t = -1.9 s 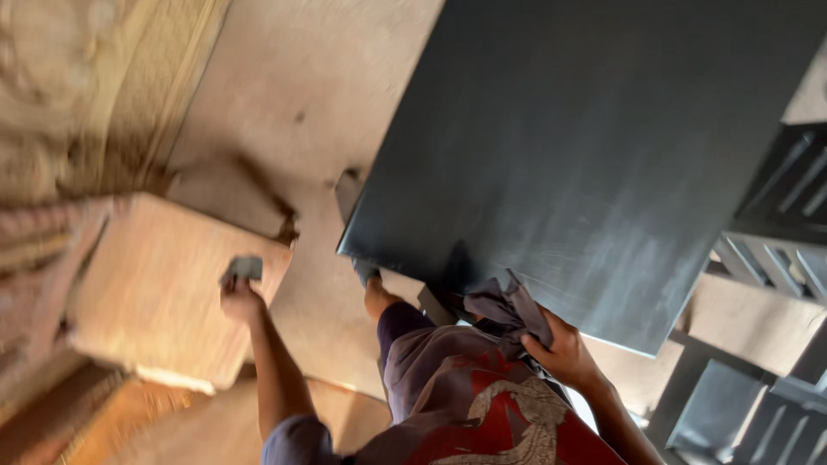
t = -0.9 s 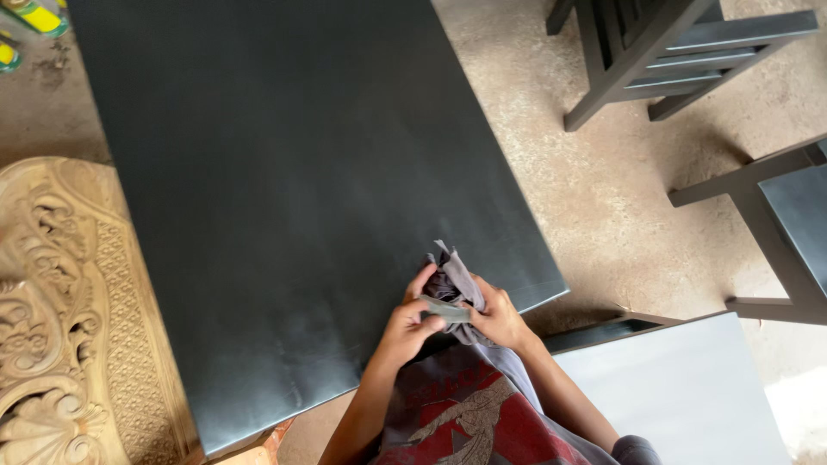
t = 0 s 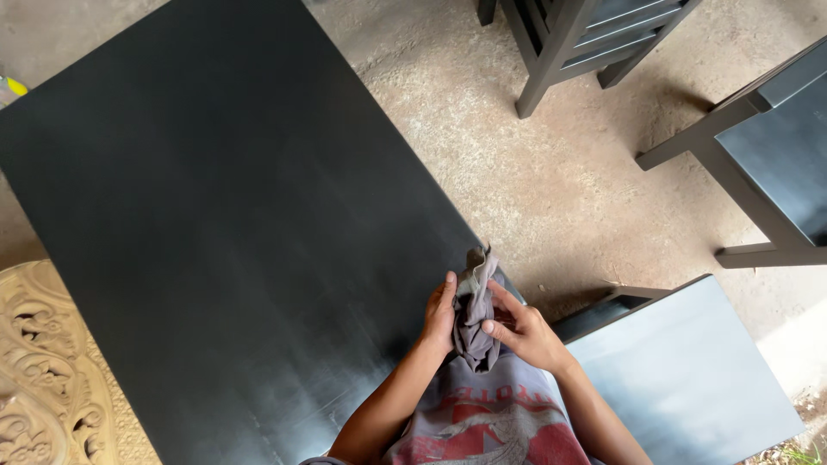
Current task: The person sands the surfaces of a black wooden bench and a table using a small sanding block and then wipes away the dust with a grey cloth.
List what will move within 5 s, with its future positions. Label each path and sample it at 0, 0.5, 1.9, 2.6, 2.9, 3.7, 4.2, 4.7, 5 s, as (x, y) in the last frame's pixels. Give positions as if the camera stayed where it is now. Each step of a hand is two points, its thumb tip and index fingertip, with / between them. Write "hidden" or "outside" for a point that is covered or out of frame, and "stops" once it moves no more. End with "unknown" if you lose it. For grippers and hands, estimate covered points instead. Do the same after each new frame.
small grey sandpaper piece: (478, 274) (593, 191) outside outside outside outside outside outside outside
grey cloth rag: (476, 320) (598, 246) outside outside outside outside outside outside outside
left hand: (451, 275)/(479, 280) (581, 208)/(588, 206) outside outside outside outside outside outside outside
right hand: (485, 326)/(489, 282) (611, 239)/(610, 212) outside outside outside outside outside outside outside

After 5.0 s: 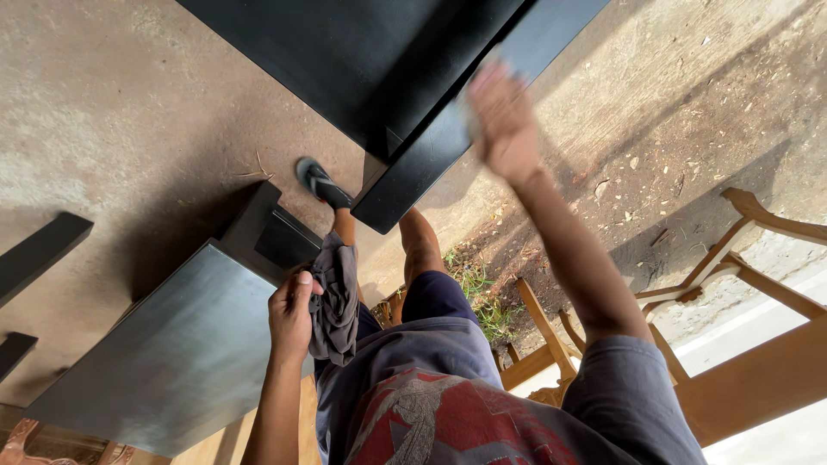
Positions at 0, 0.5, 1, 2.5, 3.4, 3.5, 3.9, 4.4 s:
small grey sandpaper piece: (481, 84) (413, 174) (348, 281) (432, 174) (353, 218) (415, 204) (604, 163) (531, 97)
grey cloth rag: (333, 301) (321, 318) (315, 341) (366, 269) (290, 288) (288, 289) (307, 286) (351, 296)
left hand: (304, 274)/(316, 290) (292, 297)/(307, 312) (286, 323)/(303, 335) (334, 240)/(348, 262) (244, 283)/(275, 294) (245, 285)/(272, 301) (257, 264)/(276, 286) (311, 272)/(318, 293)
right hand: (467, 116)/(474, 74) (428, 173)/(428, 156) (366, 261)/(346, 260) (489, 121)/(464, 114) (349, 220)/(352, 212) (335, 286)/(348, 281) (628, 159)/(614, 141) (512, 117)/(485, 107)

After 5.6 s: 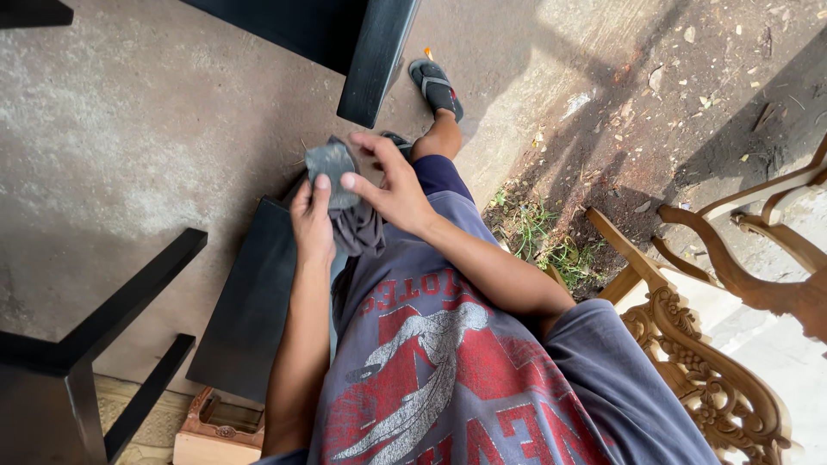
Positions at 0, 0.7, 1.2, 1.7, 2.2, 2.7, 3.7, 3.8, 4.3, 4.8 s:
small grey sandpaper piece: (332, 174) (321, 171) (357, 147) (318, 157) (363, 121) (275, 178) (400, 282) (386, 254) (375, 111) (297, 229)
grey cloth rag: (357, 222) (371, 121) (337, 148) (336, 139) (387, 164) outside (376, 7) (355, 100) outside (359, 176)
left hand: (324, 178)/(332, 167) (306, 182)/(311, 158) (334, 166)/(353, 149) (296, 165)/(314, 140) (326, 130)/(355, 101) (267, 186)/(279, 163) (392, 286)/(405, 288) (379, 256)/(391, 256) (372, 121)/(383, 131) (307, 233)/(272, 251)
right hand: (347, 186)/(351, 151) (376, 115)/(371, 81) (381, 129)/(371, 120) (339, 116)/(330, 91) (392, 154)/(379, 83) outside (403, 59)/(374, 7) (404, 129)/(370, 104) outside (382, 155)/(361, 152)

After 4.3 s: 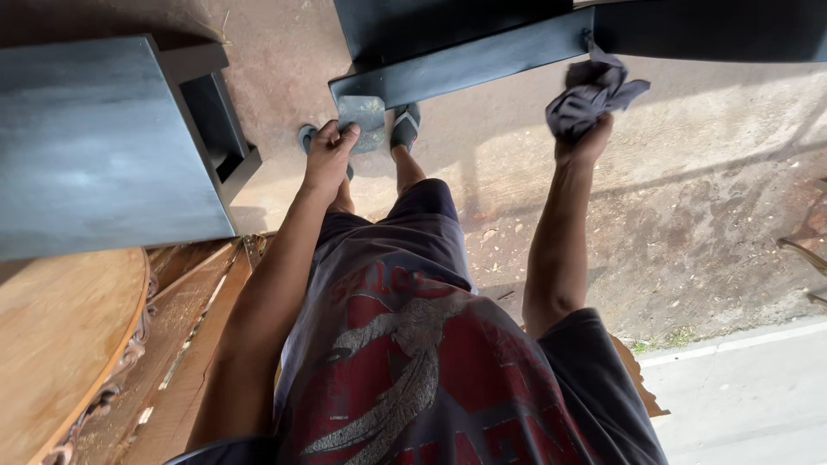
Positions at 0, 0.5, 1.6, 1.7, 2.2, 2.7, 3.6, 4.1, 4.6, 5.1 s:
small grey sandpaper piece: (362, 121) (214, 154) outside outside outside outside outside outside outside outside
grey cloth rag: (591, 94) (303, 152) outside outside outside outside outside outside outside outside
left hand: (353, 127)/(352, 138) (221, 167)/(163, 149) outside outside outside outside outside outside outside outside
right hand: (599, 111)/(583, 89) (339, 160)/(320, 135) outside outside outside outside outside outside outside outside

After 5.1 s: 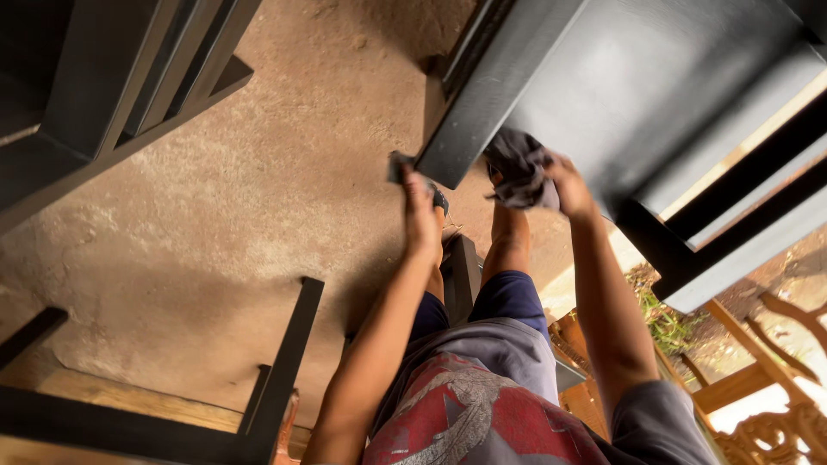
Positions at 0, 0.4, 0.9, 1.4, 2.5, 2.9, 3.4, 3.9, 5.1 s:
small grey sandpaper piece: (402, 167) (422, 187) (377, 206) (403, 197) (423, 163) (423, 186) (390, 146) outside (357, 221)
grey cloth rag: (521, 169) (490, 252) (469, 268) (524, 260) (542, 271) (543, 268) (552, 257) (595, 241) (642, 189)
left hand: (412, 183)/(417, 172) (448, 207)/(421, 187) (394, 215)/(347, 219) (431, 195)/(381, 214) (446, 184)/(422, 174) (438, 193)/(418, 180) (395, 165)/(381, 148) outside (347, 223)/(350, 193)
right hand: (543, 172)/(524, 157) (499, 243)/(484, 227) (480, 260)/(474, 247) (528, 250)/(523, 238) (541, 264)/(535, 248) (545, 264)/(541, 245) (571, 256)/(559, 238) (614, 243)/(603, 221) (667, 218)/(670, 167)

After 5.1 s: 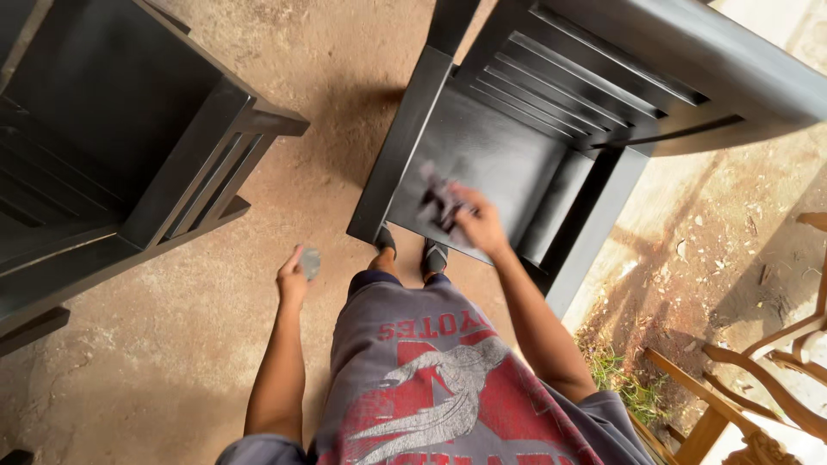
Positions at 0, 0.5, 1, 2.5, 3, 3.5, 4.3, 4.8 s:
small grey sandpaper piece: (309, 264) (349, 276) (350, 334) outside outside outside outside outside
grey cloth rag: (443, 201) (513, 260) (546, 302) outside outside outside outside outside
left hand: (302, 265)/(303, 245) (345, 288)/(354, 269) (353, 344)/(365, 333) outside outside outside outside outside
right hand: (459, 213)/(452, 189) (518, 249)/(513, 233) (555, 310)/(558, 289) outside outside outside outside outside

